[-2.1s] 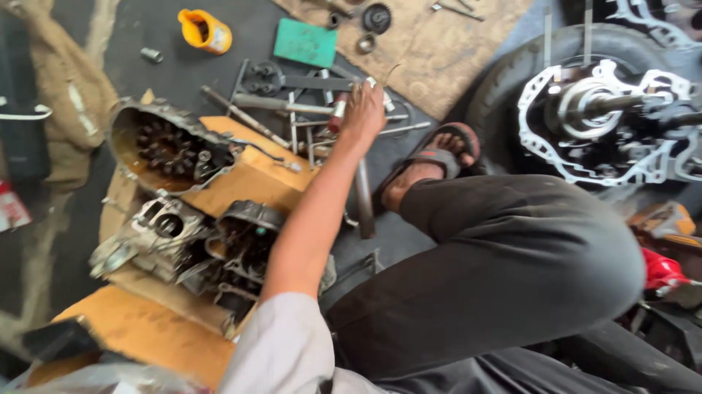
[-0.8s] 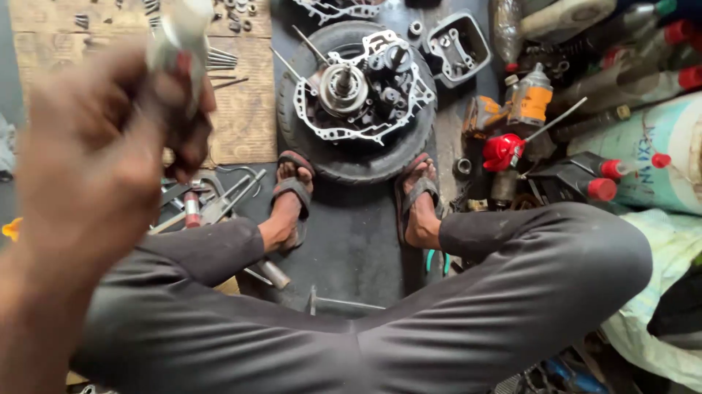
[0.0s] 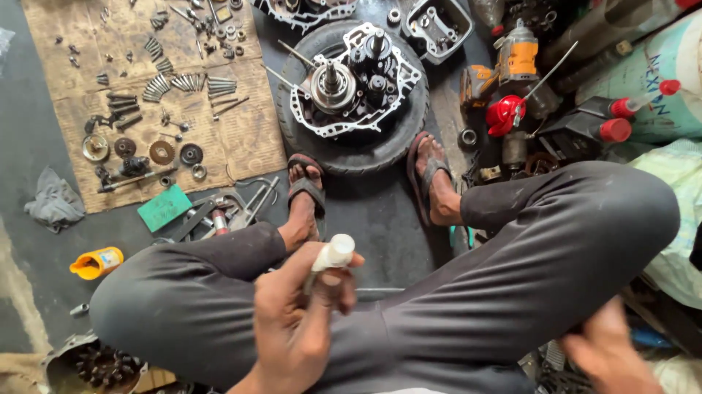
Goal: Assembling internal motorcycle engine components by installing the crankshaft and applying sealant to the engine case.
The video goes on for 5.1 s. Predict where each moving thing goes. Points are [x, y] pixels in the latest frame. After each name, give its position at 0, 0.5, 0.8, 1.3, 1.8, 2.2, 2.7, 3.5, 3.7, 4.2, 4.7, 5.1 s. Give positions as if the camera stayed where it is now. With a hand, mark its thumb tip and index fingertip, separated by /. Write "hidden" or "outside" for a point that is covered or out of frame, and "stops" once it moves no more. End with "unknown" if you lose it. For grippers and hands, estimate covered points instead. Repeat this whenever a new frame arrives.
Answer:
small white sealant tube: [327, 266] [515, 213] [402, 160] [411, 150] [405, 157] [185, 153] [187, 150] [223, 140] [234, 138] [263, 144] [412, 170] [416, 160]
small white tube cap: [341, 246] [542, 194] [402, 137] [319, 139] [230, 141] [154, 144] [153, 136] [185, 116] [199, 112] [235, 119] [428, 160] [421, 158]
left hand: [338, 269]/[357, 262] [513, 226]/[499, 228] [410, 153]/[417, 168] [409, 163]/[407, 155] [405, 157]/[409, 158] [191, 151]/[211, 146] [179, 151]/[203, 145] [209, 136]/[239, 133] [224, 131]/[250, 131] [259, 134]/[274, 134] [408, 178]/[408, 155] [406, 162]/[400, 139]

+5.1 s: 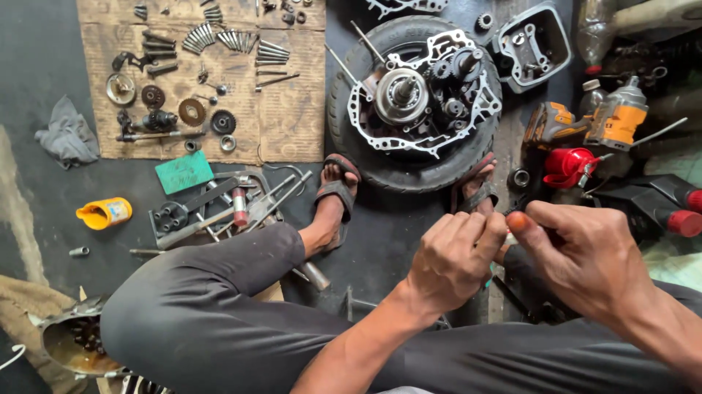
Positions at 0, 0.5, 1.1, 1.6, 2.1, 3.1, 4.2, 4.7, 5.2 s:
small white sealant tube: [507, 239] [490, 220] [471, 223] [480, 213] [479, 215] [477, 215] [444, 199] stops
small white tube cap: [513, 236] [500, 227] [484, 216] [487, 205] hidden hidden [476, 188] [476, 186] [484, 183]
left hand: [491, 233]/[496, 208] [481, 228]/[482, 211] [479, 224]/[486, 235] [467, 221]/[476, 206] [462, 222]/[474, 206] [461, 225]/[475, 205] [442, 195]/[464, 202] [444, 197]/[467, 195] [438, 189]/[457, 208]
right hand: [509, 219]/[538, 231] [493, 196]/[507, 210] [488, 212]/[491, 205] [495, 200]/[499, 195] [497, 204]/[497, 190] [493, 203]/[494, 191] [479, 200]/[453, 183] [479, 198]/[455, 174] [490, 189]/[470, 159]

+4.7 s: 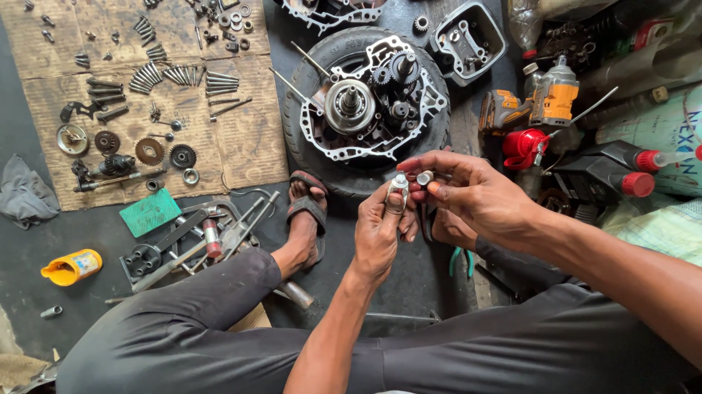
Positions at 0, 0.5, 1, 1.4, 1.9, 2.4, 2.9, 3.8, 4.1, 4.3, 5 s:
small white sealant tube: [397, 195] [392, 196] [241, 199] [145, 243] [187, 223] [170, 222] [258, 175] [285, 100] [292, 92] [292, 71] [350, 29]
small white tube cap: [423, 178] [430, 175] [383, 177] [233, 171] [235, 174] [244, 168] stops
left hand: [395, 194]/[418, 188] [387, 187]/[409, 202] [223, 198]/[253, 190] [139, 239]/[147, 235] [184, 223]/[185, 218] [164, 221]/[169, 217] [256, 172]/[259, 185] [218, 158]/[199, 159] [269, 133]/[262, 134] [281, 131]/[283, 132] [278, 138]/[281, 139]
right hand: [426, 189]/[402, 170] [433, 179]/[412, 154] [389, 179]/[380, 160] [238, 175]/[228, 148] [241, 175]/[241, 155] [252, 181]/[255, 150] [269, 170]/[264, 144] [289, 99]/[285, 94] [296, 91]/[289, 90] [289, 77]/[286, 70] [346, 35]/[344, 35]

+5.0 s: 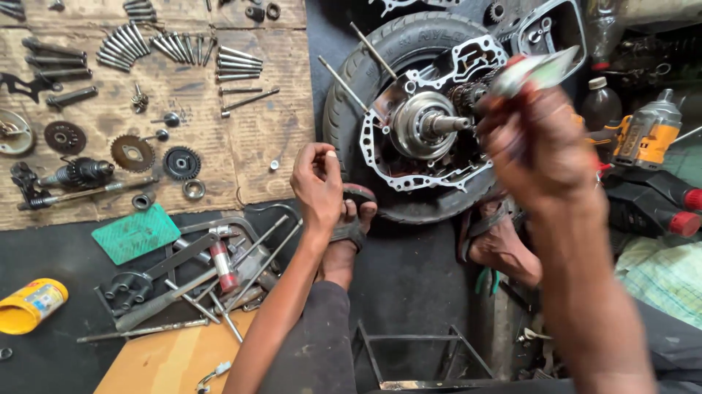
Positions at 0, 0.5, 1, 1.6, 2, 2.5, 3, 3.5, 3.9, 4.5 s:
small white sealant tube: [531, 74] [427, 47] [421, 51] [415, 50] [411, 59] [413, 64] [414, 66] [421, 72] [426, 75] [436, 77]
left hand: [332, 152]/[334, 151] [368, 163]/[345, 136] [356, 164]/[346, 148] [372, 141]/[405, 84] [371, 137]/[381, 91] [372, 140]/[374, 92] [369, 143]/[375, 93] stops
right hand: [530, 87]/[508, 72] [422, 59]/[415, 50] [413, 64]/[408, 50] [405, 65]/[402, 53] [405, 70]/[399, 58] [417, 72]/[402, 64] [417, 73]/[403, 66] [424, 82]/[410, 69] [427, 85]/[414, 73] [440, 88]/[425, 74]

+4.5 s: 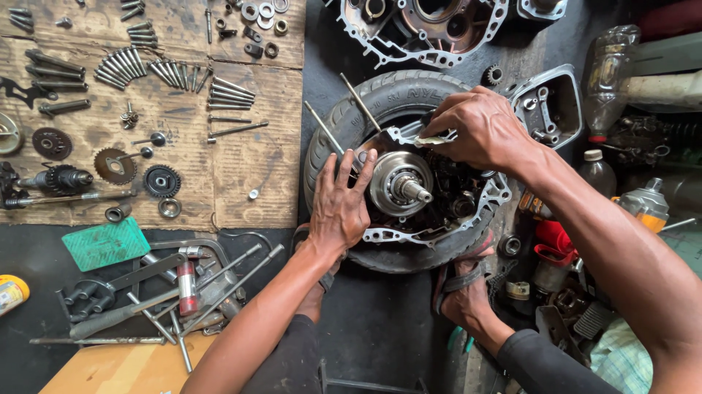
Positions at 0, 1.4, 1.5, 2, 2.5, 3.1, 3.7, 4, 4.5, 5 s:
small white sealant tube: [434, 140] [441, 143] [442, 142] [459, 120] [446, 139] [450, 135] [461, 128] [459, 122] [460, 126] [458, 113]
right hand: [437, 151]/[424, 135] [453, 149]/[429, 141] [451, 147]/[430, 140] [452, 131]/[443, 123] [448, 149]/[431, 136] [453, 145]/[438, 132] [469, 139]/[448, 123] [463, 130]/[446, 116] [464, 135]/[446, 121] [459, 121]/[446, 108]

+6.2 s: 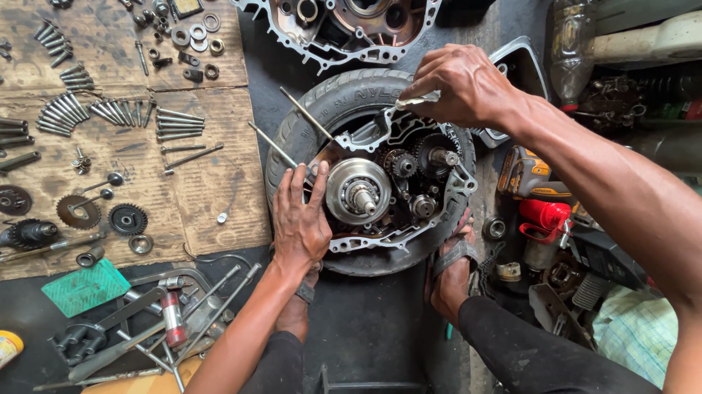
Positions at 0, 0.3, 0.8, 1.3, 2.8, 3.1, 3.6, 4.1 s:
small white sealant tube: [419, 98] [427, 99] [435, 96] [438, 94] [450, 102] [455, 105] [454, 109] [450, 115]
left hand: [317, 204]/[324, 164] [317, 204]/[325, 164] [317, 205]/[324, 164] [317, 204]/[323, 164] [314, 204]/[322, 165] [314, 204]/[322, 165] [314, 203]/[320, 164] [312, 200]/[310, 161]
right hand: [414, 110]/[403, 96] [419, 109]/[411, 96] [436, 106]/[420, 92] [438, 103]/[424, 92] [444, 109]/[434, 96] [449, 114]/[439, 101] [451, 117]/[439, 104] [448, 124]/[436, 111]

